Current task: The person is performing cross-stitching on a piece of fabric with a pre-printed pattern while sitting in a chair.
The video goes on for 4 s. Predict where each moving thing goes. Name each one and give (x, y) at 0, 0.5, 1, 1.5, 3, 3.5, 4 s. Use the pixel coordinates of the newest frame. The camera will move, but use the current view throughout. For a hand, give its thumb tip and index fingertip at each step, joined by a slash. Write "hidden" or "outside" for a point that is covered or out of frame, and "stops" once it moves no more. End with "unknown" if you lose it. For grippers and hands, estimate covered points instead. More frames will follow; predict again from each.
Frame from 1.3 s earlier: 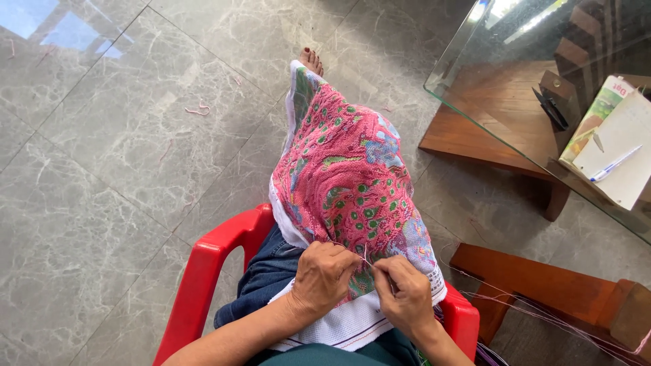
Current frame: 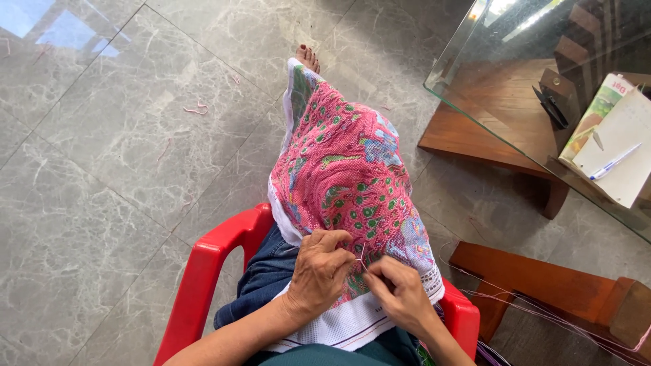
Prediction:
needle with pink thread: (363, 264) (364, 258) (373, 257) (377, 253) (371, 254) (370, 253) (378, 258)
left hand: (353, 256)/(352, 261) (356, 268)/(358, 271) (315, 249)/(299, 259) (344, 253)/(343, 251) (368, 261)/(374, 247) (369, 261)/(374, 246) (378, 260)/(376, 239)
right hand: (366, 279)/(369, 285) (368, 275)/(361, 264) (380, 261)/(380, 254) (386, 254)/(385, 253) (384, 261)/(380, 245) (384, 259)/(379, 245) (386, 266)/(390, 252)

